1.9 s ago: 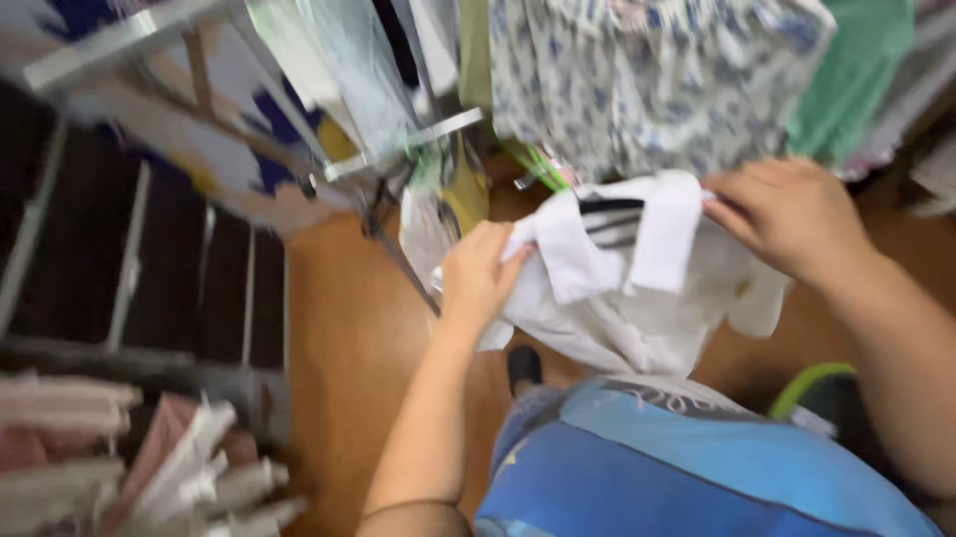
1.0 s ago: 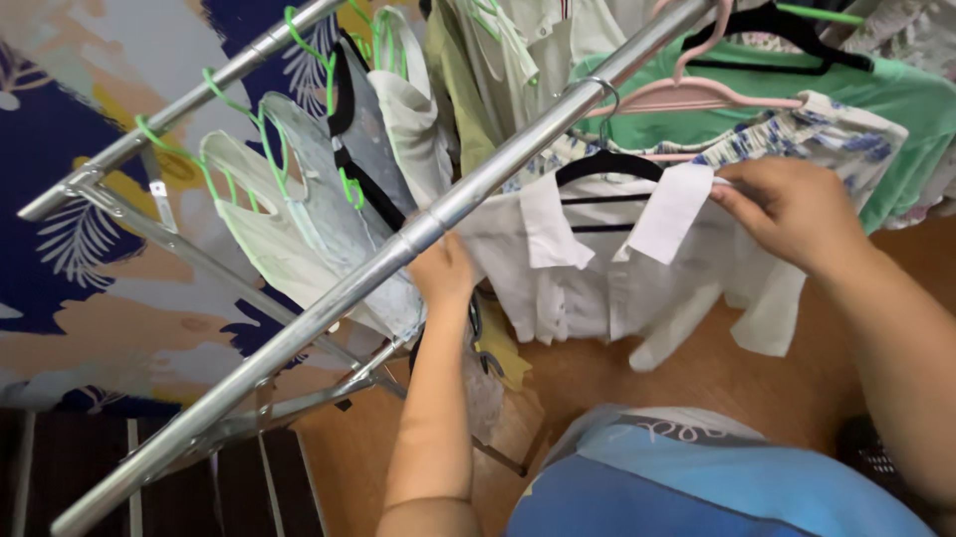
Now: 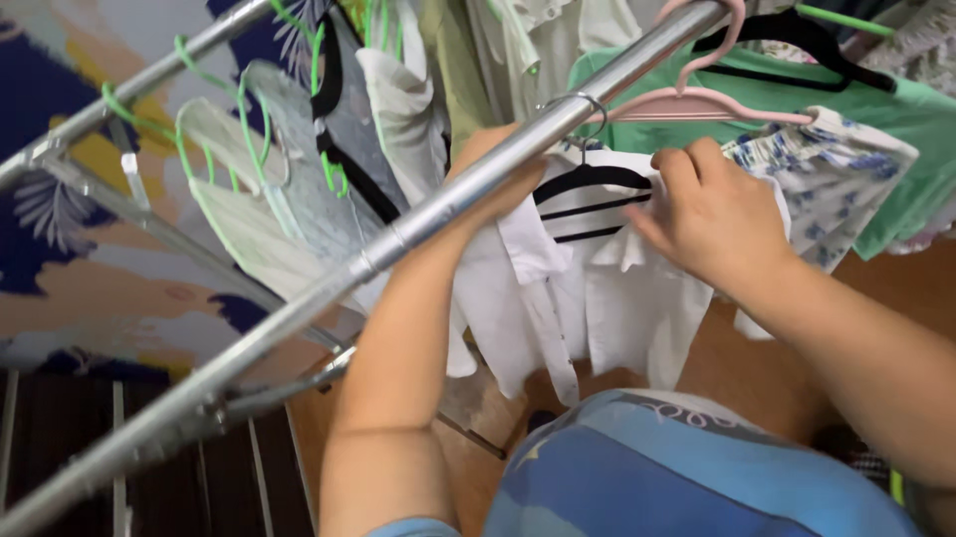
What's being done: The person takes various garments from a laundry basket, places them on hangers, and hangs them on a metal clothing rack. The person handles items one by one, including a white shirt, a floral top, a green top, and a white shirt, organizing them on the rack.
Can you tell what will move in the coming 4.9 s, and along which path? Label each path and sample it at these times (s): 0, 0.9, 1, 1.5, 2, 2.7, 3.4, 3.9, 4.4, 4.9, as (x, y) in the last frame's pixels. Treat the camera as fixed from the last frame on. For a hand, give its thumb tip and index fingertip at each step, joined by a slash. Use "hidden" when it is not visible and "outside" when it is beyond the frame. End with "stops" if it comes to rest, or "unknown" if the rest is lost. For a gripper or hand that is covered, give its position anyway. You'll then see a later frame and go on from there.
white collared shirt on black hanger: (597, 276) (556, 268) (557, 271) (561, 277) (578, 277) (578, 269) (601, 265) (591, 267) stops
left hand: (539, 160)/(536, 154) (514, 283)/(530, 270) (512, 281)/(522, 271) (508, 304)/(511, 299) (544, 274)/(547, 267) (547, 286)/(524, 270) (572, 260)/(566, 257) (573, 301)/(574, 295) (570, 309)/(567, 305) (577, 316)/(574, 315)
right hand: (636, 216)/(662, 167) (605, 294)/(570, 266) (604, 282)/(565, 266) (608, 289)/(579, 289) (617, 310)/(604, 304) (565, 323)/(599, 298) (601, 297)/(613, 298) (598, 311)/(610, 299) (590, 326)/(597, 308) (599, 320)/(610, 304)

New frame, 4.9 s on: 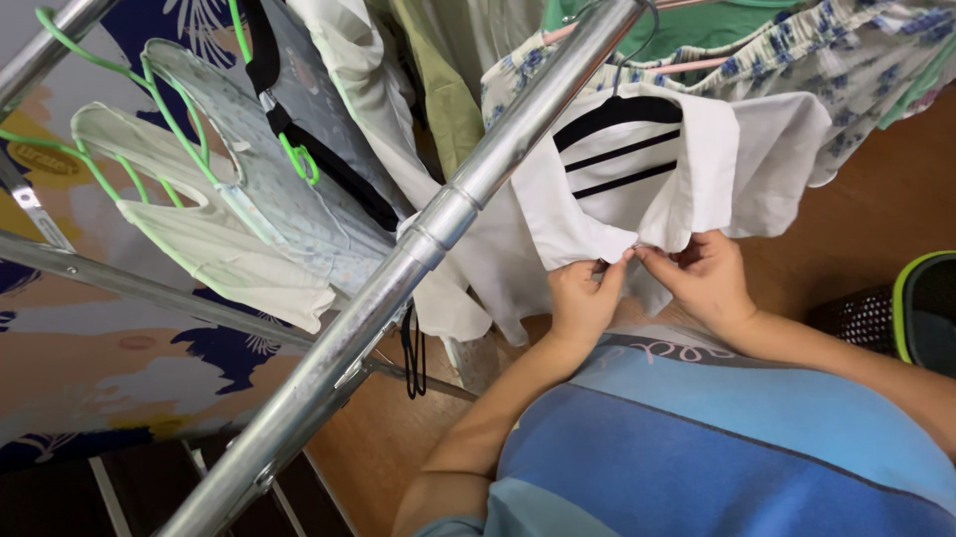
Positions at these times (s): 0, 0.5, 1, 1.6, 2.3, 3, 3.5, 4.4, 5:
white collared shirt on black hanger: (620, 201) (619, 203) (619, 207) (619, 205) (619, 216) (647, 225) (642, 209) (656, 136) (665, 193)
left hand: (627, 255)/(620, 255) (627, 254)/(622, 251) (630, 252)/(627, 255) (610, 271)/(599, 259) (461, 156)/(452, 133) (465, 151)/(452, 151) (404, 184)/(404, 171) (528, 134)/(484, 96) (509, 109)/(487, 99)
right hand: (646, 255)/(653, 234) (654, 255)/(653, 238) (640, 254)/(647, 233) (672, 242)/(664, 228) (827, 220)/(788, 202) (948, 196)/outside (857, 140)/(857, 121) (853, 216)/(913, 167) (828, 213)/(822, 182)

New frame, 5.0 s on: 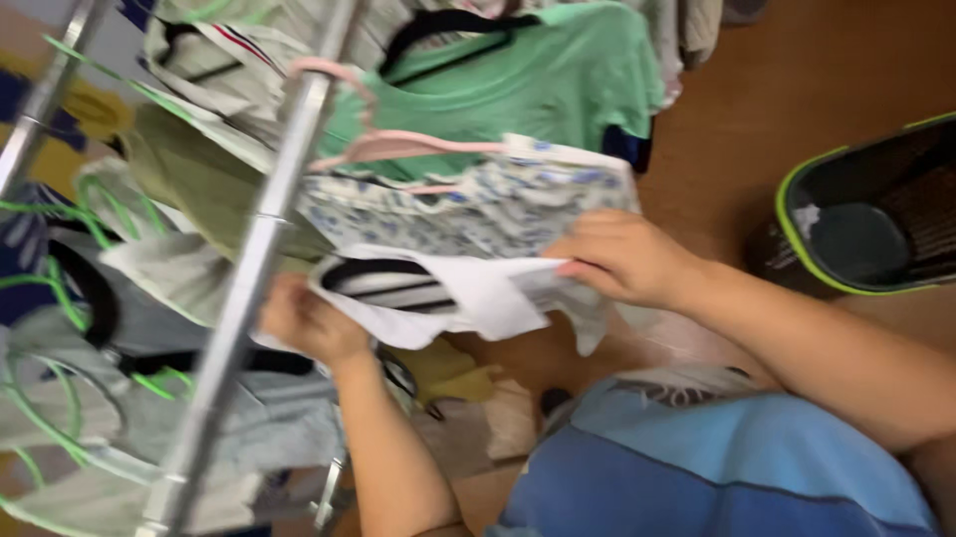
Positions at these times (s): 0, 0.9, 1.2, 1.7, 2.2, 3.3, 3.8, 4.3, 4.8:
white collared shirt on black hanger: (448, 298) (411, 417) (411, 417) hidden hidden hidden hidden hidden hidden
white underwear with red and black waistband: (807, 222) (807, 222) (807, 222) (851, 193) (919, 148) outside outside outside outside
left hand: (299, 281)/(285, 274) (779, 262)/(764, 261) (833, 255)/(816, 253) (831, 291)/(825, 295) (869, 191)/(844, 195) outside outside outside outside
right hand: (561, 275)/(546, 251) (869, 305)/(868, 295) (865, 247)/(865, 249) (784, 254)/(784, 257) outside outside outside outside outside

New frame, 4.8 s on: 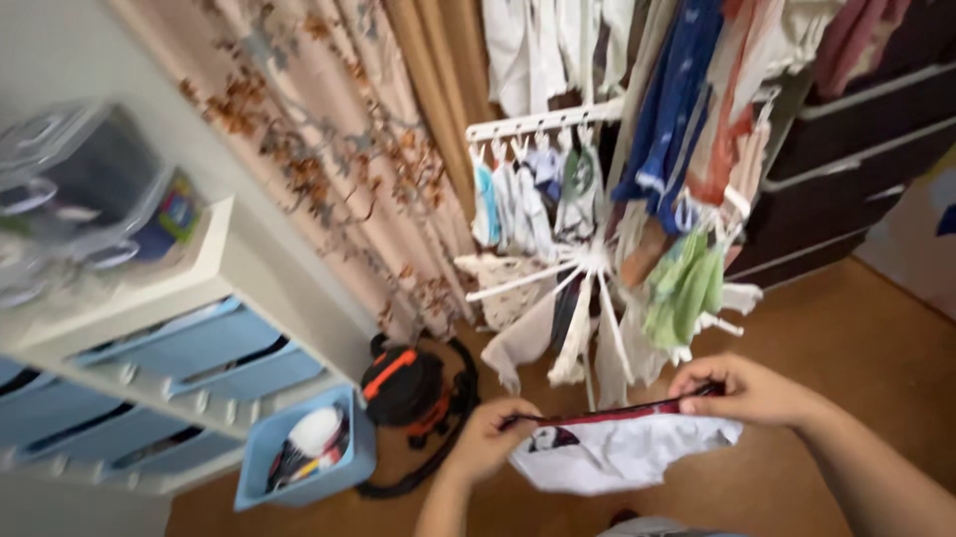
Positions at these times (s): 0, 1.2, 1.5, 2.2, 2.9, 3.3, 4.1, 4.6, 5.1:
white underwear with red and black waistband: (620, 445) (460, 274) (455, 279) (440, 317) (454, 305) (500, 296) (527, 281) hidden hidden
left hand: (533, 428)/(535, 423) (433, 231)/(476, 241) (422, 244)/(451, 252) (441, 274)/(437, 282) (448, 304)/(458, 310) (488, 295)/(492, 296) (530, 327)/(534, 329) (709, 428)/(714, 433) (839, 492)/(840, 496)
right hand: (684, 406)/(671, 401) (505, 280)/(498, 289) (464, 310)/(468, 299) (450, 309)/(450, 318) (465, 295)/(463, 290) (510, 286)/(515, 289) (616, 336)/(634, 328) outside outside

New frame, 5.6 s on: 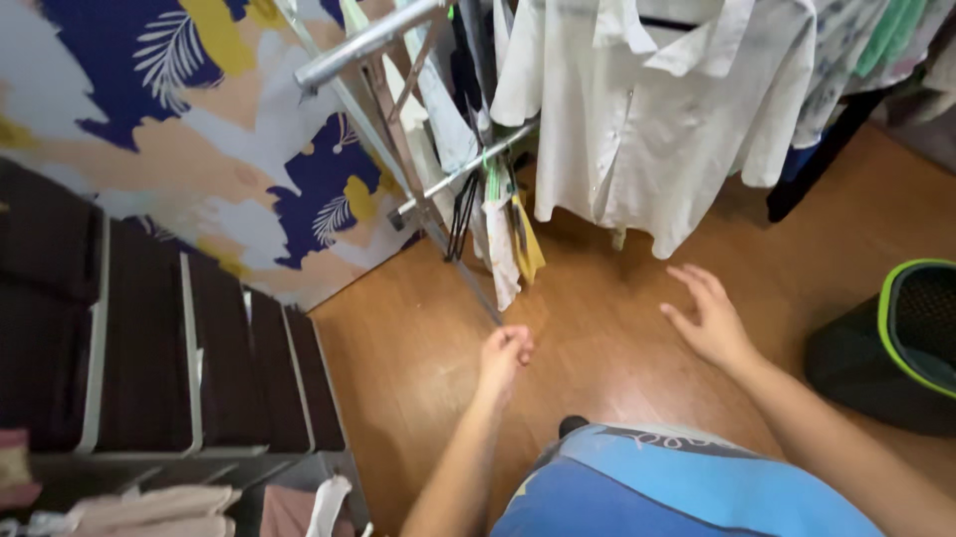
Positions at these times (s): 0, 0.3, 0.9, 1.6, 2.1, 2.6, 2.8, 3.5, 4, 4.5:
white collared shirt on black hanger: (650, 104) (650, 104) (650, 104) (668, 80) (588, 139) (583, 90) stops
blue floral garment on pink hanger: (829, 67) (829, 67) (829, 67) outside (706, 39) (702, 7) (680, 4) outside stops
green T-shirt on black hanger: (892, 37) (892, 37) (892, 37) (892, 37) (892, 37) outside outside outside (755, 22) (733, 34)
pink floral top on green hanger: (926, 45) (926, 45) (926, 45) (926, 45) (926, 45) (926, 45) (926, 45) outside outside (725, 32)
left hand: (522, 333)/(524, 334) (522, 282)/(528, 292) (601, 242)/(598, 252) outside outside outside outside outside outside outside
right hand: (667, 312)/(673, 273) (668, 284)/(677, 237) (789, 258)/(802, 215) outside (748, 8)/outside outside outside outside outside outside

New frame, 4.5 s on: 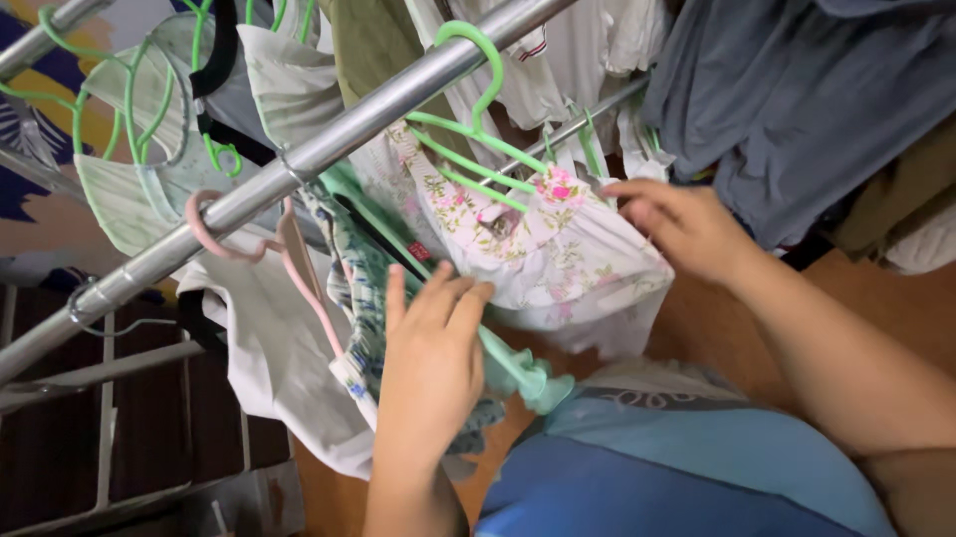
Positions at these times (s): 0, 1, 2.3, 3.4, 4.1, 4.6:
green T-shirt on black hanger: (471, 328) (463, 285) stops
pink floral top on green hanger: (538, 246) (584, 171) (535, 288) (523, 256) stops
small white garment on green hanger: (590, 157) (601, 172) (613, 188) (559, 143) (570, 139) (567, 150)
small white garment on green hanger: hidden (589, 143) (589, 143) (589, 143) (623, 161) (860, 205)
left hand: (467, 327)/(484, 284) (610, 199)/(534, 189) (486, 203)/(491, 229) (694, 233)/(710, 188) (660, 223)/(563, 197) (626, 232)/(564, 174)
right hand: (631, 212)/(617, 194) (603, 194)/(601, 182) (681, 181)/(657, 145) (560, 216)/(544, 205) (615, 191)/(601, 177) (770, 202)/(740, 174)

